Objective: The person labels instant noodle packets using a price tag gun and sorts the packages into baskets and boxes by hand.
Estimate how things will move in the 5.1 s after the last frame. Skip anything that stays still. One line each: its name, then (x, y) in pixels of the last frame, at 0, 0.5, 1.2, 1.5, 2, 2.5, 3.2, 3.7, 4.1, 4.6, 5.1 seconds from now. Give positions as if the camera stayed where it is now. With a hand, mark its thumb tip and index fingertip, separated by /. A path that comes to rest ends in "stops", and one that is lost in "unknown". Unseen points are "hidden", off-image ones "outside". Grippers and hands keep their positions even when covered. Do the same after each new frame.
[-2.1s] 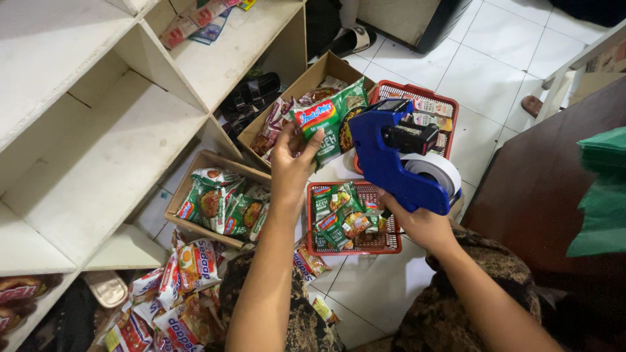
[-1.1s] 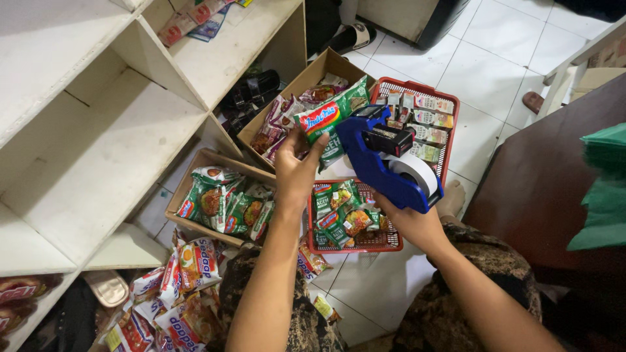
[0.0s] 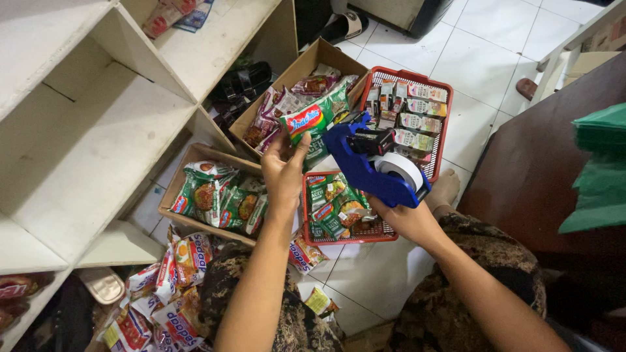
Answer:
blue price tag gun: (372, 164) (384, 165) (429, 126) (431, 127) (417, 128) (413, 135) (413, 155) (412, 152) (413, 150) (423, 152) (422, 156)
green Indomie noodle packet: (316, 119) (282, 104) (325, 161) (331, 198) (341, 203) (315, 190) stops
left hand: (307, 135)/(302, 124) (261, 122)/(258, 113) (310, 159)/(305, 156) (323, 194)/(312, 194) (329, 203)/(317, 201) (368, 173)/(361, 146) (369, 196)/(366, 173) (372, 197)/(366, 187) (378, 203)/(371, 191) (381, 215)/(370, 202) (380, 215)/(369, 201)
right hand: (369, 199)/(368, 192) (374, 202)/(375, 191) (405, 162)/(422, 148) (408, 164)/(414, 156) (397, 165)/(405, 149) (384, 189)/(384, 163) (378, 221)/(365, 174) (380, 224)/(367, 185) (384, 221)/(369, 177) (386, 224)/(368, 179) (388, 224)/(373, 186)

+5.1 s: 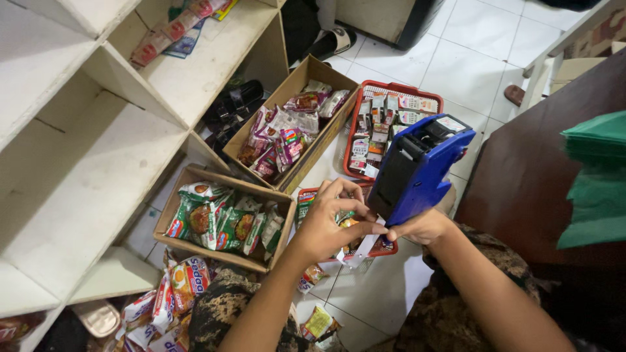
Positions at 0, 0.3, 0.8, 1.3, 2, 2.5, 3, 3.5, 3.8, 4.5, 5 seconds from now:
blue price tag gun: (419, 171) (414, 175) (406, 179) (387, 157) (347, 173) (321, 166) (319, 168) (353, 141) (386, 135) (440, 126) (460, 123)
green Indomie noodle packet: (195, 219) (195, 219) (195, 219) (195, 219) (195, 219) (195, 219) (201, 208) (280, 189) (339, 200) (386, 175) (345, 151)
left hand: (380, 236)/(369, 221) (374, 235)/(362, 223) (371, 238)/(360, 221) (364, 221)/(358, 217) (326, 238)/(324, 230) (230, 219)/(214, 212) (223, 220)/(224, 194) (301, 216)/(309, 189) (341, 230)/(358, 202) (346, 159)/(350, 157) (313, 154)/(311, 142)
right hand: (389, 242)/(371, 203) (387, 239)/(373, 198) (387, 243)/(369, 202) (380, 209)/(373, 192) (348, 226)/(341, 207) (319, 205)/(322, 185) (318, 203)/(322, 185) (340, 173)/(340, 171) (364, 186)/(364, 171) (413, 174)/(410, 161) (430, 163)/(421, 162)

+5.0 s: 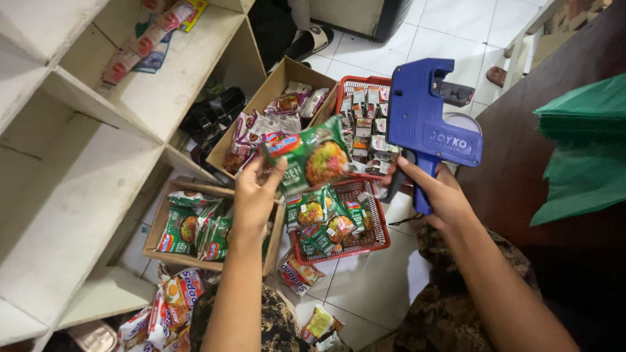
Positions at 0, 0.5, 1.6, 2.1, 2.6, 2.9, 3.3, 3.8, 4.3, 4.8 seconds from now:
blue price tag gun: (428, 119) (381, 157) (357, 176) (360, 180) (360, 180) (358, 181) (357, 182) (349, 187) (382, 136) (360, 160)
green Indomie noodle packet: (309, 158) (288, 145) (296, 144) (297, 144) (300, 142) (298, 141) (293, 141) (263, 138) (292, 163) (319, 199)
left hand: (284, 162)/(283, 149) (273, 149)/(270, 139) (294, 149)/(290, 141) (288, 153)/(283, 145) (276, 156)/(278, 149) (275, 157)/(277, 150) (269, 152)/(273, 148) (225, 146)/(236, 139) (257, 159)/(264, 163) (311, 202)/(300, 196)
right hand: (402, 162)/(395, 161) (362, 193)/(368, 182) (352, 207)/(358, 184) (354, 212)/(356, 197) (357, 216)/(359, 201) (355, 216)/(357, 201) (354, 218)/(358, 202) (346, 222)/(351, 193) (358, 184)/(365, 173) (347, 196)/(355, 187)

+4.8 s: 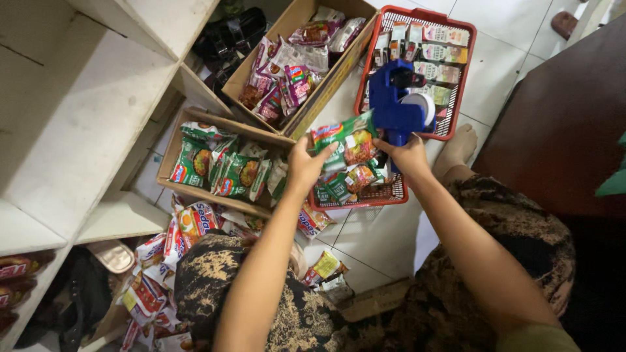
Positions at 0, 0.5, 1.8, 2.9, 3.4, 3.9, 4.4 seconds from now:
blue price tag gun: (396, 103) (398, 111) (416, 126) (422, 140) (422, 136) (422, 122) (435, 97)
green Indomie noodle packet: (345, 143) (349, 161) (330, 157) stops
left hand: (335, 145)/(324, 138) (343, 165)/(325, 159) (372, 185)/(365, 175) (379, 196)/(365, 183) (375, 197)/(367, 184) (377, 189)/(364, 179) (377, 172)/(374, 161)
right hand: (375, 142)/(384, 134) (384, 155)/(390, 147) (383, 196)/(370, 160) (387, 198)/(377, 164) (389, 198)/(376, 162) (388, 185)/(375, 156) (398, 162)/(384, 139)

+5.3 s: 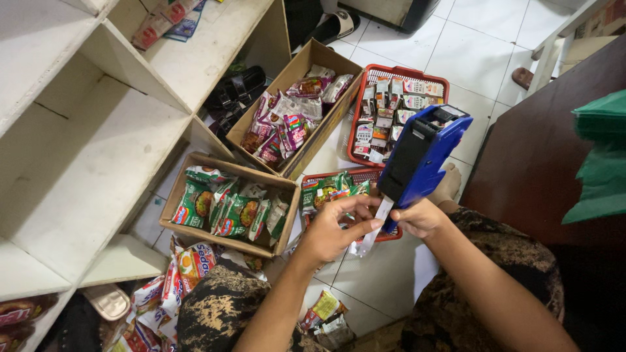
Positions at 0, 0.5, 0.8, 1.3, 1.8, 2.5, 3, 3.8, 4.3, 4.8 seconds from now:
blue price tag gun: (421, 158) (383, 148) (333, 156) (322, 165) (339, 161) (395, 143) (412, 152) (456, 127) (451, 121) (454, 133)
green Indomie noodle packet: (240, 216) (240, 216) (240, 216) (240, 216) (237, 204) (224, 188) (311, 123) (357, 154) (382, 178) (362, 119)
left hand: (379, 227)/(383, 209) (304, 200)/(289, 195) (248, 198)/(242, 196) (244, 208)/(235, 197) (261, 212)/(249, 205) (255, 160)/(257, 152) (311, 135)/(299, 121) (339, 139)/(334, 139) (354, 176)/(351, 150) (299, 132)/(315, 136)
right hand: (395, 214)/(380, 186) (372, 189)/(370, 176) (334, 204)/(332, 195) (320, 208)/(321, 202) (330, 205)/(332, 200) (381, 196)/(373, 195) (397, 206)/(392, 194) (407, 175)/(413, 166) (401, 167)/(412, 153) (414, 170)/(419, 167)

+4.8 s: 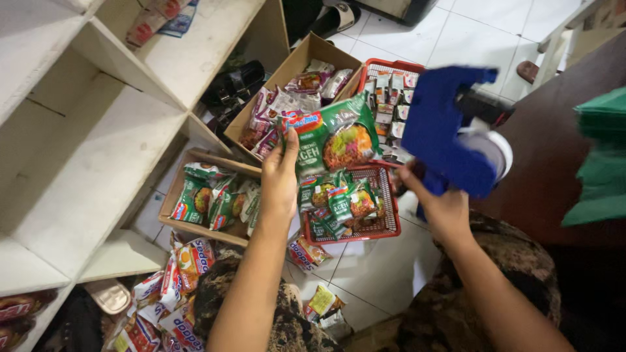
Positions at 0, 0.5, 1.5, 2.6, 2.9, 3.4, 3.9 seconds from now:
blue price tag gun: (450, 135) (376, 174) (381, 171) (385, 171) (386, 171) (384, 173) (381, 179)
green Indomie noodle packet: (331, 137) (316, 128) (322, 127) (320, 129) (320, 127) (324, 124) (315, 120)
left hand: (290, 135)/(307, 138) (294, 133)/(294, 114) (307, 131)/(305, 110) (305, 131)/(312, 123) (305, 129)/(312, 123) (308, 128)/(313, 118) (293, 124)/(299, 115)
right hand: (408, 173)/(414, 169) (363, 207)/(373, 196) (369, 206)/(373, 195) (370, 211)/(364, 212) (370, 212)/(361, 205) (366, 209)/(362, 210) (365, 214)/(367, 220)

